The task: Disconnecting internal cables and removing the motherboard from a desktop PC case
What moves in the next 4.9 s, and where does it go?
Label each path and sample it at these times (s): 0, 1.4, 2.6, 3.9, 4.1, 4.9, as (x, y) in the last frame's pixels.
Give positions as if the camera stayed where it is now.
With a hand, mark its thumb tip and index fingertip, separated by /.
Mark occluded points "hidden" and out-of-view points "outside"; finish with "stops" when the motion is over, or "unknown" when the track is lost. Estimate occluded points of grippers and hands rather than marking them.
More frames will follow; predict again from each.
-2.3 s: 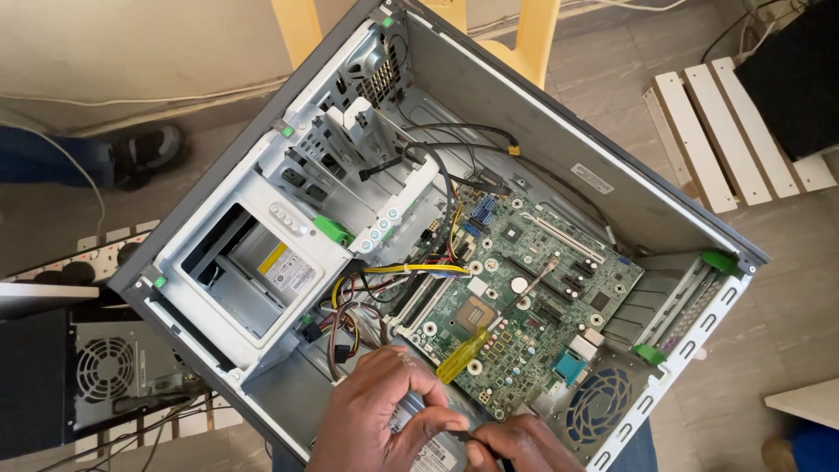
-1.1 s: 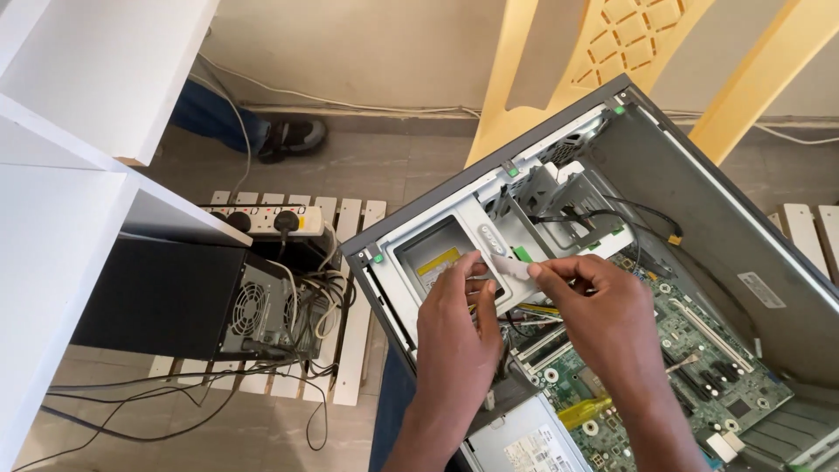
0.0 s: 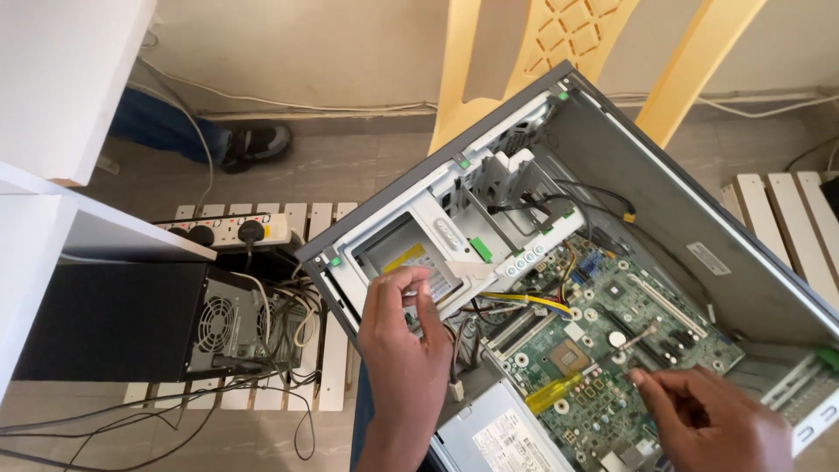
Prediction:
green motherboard: (606, 357) (606, 357) (613, 353) (622, 359) stops
yellow-handled screwdriver: (579, 376) (579, 376) (579, 376) (579, 376) (579, 376) (570, 349)
left hand: (420, 291)/(427, 278) (613, 375)/(605, 342) (576, 374)/(540, 355) (574, 364)/(551, 286) (569, 366)/(560, 292) (578, 378)/(571, 362)
right hand: (636, 381)/(643, 385) (654, 403)/(688, 455) (686, 288)/(693, 310) (673, 265)/(679, 299) (675, 263)/(698, 300) (687, 269)/(705, 310)

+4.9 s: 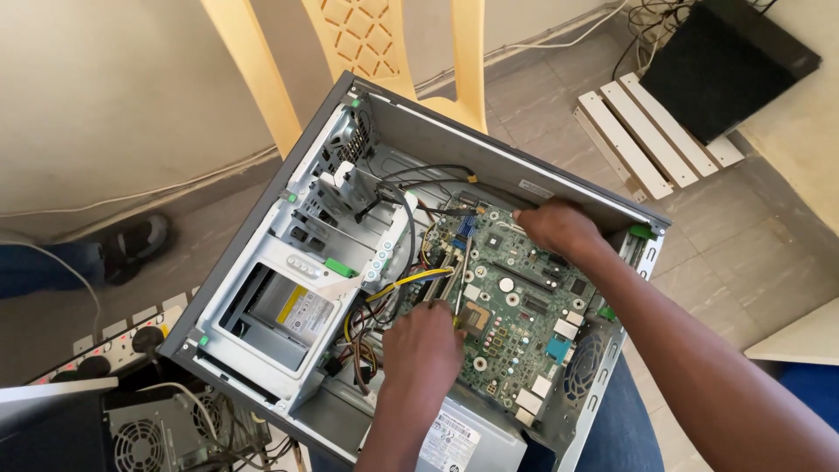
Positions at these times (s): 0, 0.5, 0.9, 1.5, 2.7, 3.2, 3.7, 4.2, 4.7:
green motherboard: (505, 304) (503, 305) (511, 306) (524, 280) (528, 282) (528, 281) (509, 300) (509, 294) (502, 299)
left hand: (457, 341)/(448, 330) (475, 321)/(448, 321) (444, 210)/(451, 189) (443, 201)/(429, 201) (441, 204)/(435, 204) (436, 209)/(432, 213) (440, 214)/(428, 203) (440, 210)/(431, 210) (435, 197)/(439, 197)
right hand: (513, 210)/(537, 238) (510, 220)/(534, 234) (484, 254)/(495, 253) (468, 304)/(462, 283) (462, 317)/(469, 291) (461, 312)/(467, 287) (484, 224)/(485, 221) (474, 211)/(483, 219) (468, 218)/(481, 227)

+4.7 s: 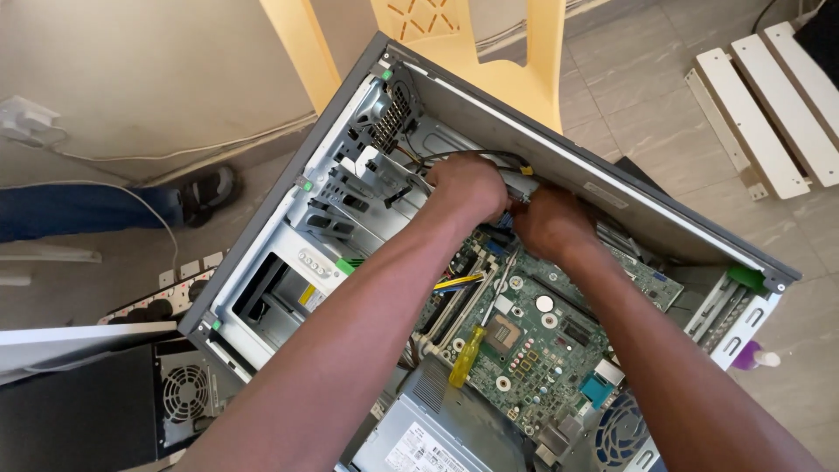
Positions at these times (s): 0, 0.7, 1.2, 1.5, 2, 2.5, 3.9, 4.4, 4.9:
green motherboard: (540, 321) (537, 317) (515, 304) (507, 298) (509, 292) (490, 288) hidden (488, 226) (480, 216)
left hand: (477, 190)/(484, 189) (435, 270)/(462, 237) (430, 282)/(443, 243) (435, 275)/(445, 246) (445, 279)/(444, 248) (425, 306)/(415, 288) unknown
right hand: (512, 220)/(529, 230) (479, 192)/(524, 198) (470, 176)/(497, 231) (471, 173)/(491, 225) (474, 177)/(499, 220) (480, 221)/(462, 203) (511, 251)/(499, 215) (486, 232)/(473, 206) (468, 215)/(459, 195)

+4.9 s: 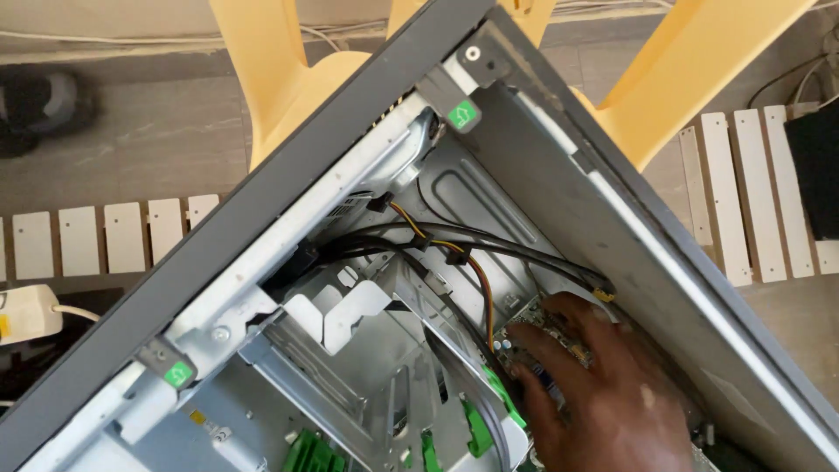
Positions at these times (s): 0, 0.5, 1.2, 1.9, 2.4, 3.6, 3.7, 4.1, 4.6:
green motherboard: (537, 367) outside outside outside outside outside outside outside outside
left hand: (494, 467)/(486, 436) (550, 454)/(526, 395) outside/(527, 387) (528, 408)/(529, 379) (517, 375)/(509, 364) (582, 380)/(581, 391) (553, 358)/(554, 374) (529, 321)/(526, 344) (527, 335)/(530, 348)
right hand: (523, 368)/(513, 329) (526, 389)/(510, 348) (565, 408)/(553, 335) (595, 449)/(611, 368) (577, 411)/(600, 359) (593, 397)/(596, 352) (588, 391)/(594, 346) (572, 377)/(584, 335) (584, 382)/(588, 345)

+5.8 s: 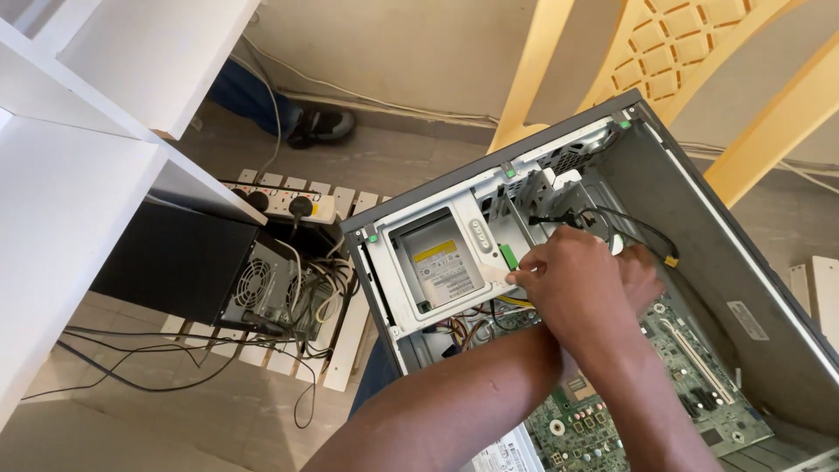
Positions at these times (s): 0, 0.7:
small translucent plastic strip: (505, 282) (607, 235)
right hand: (522, 279)/(526, 272) (622, 258)/(623, 261)

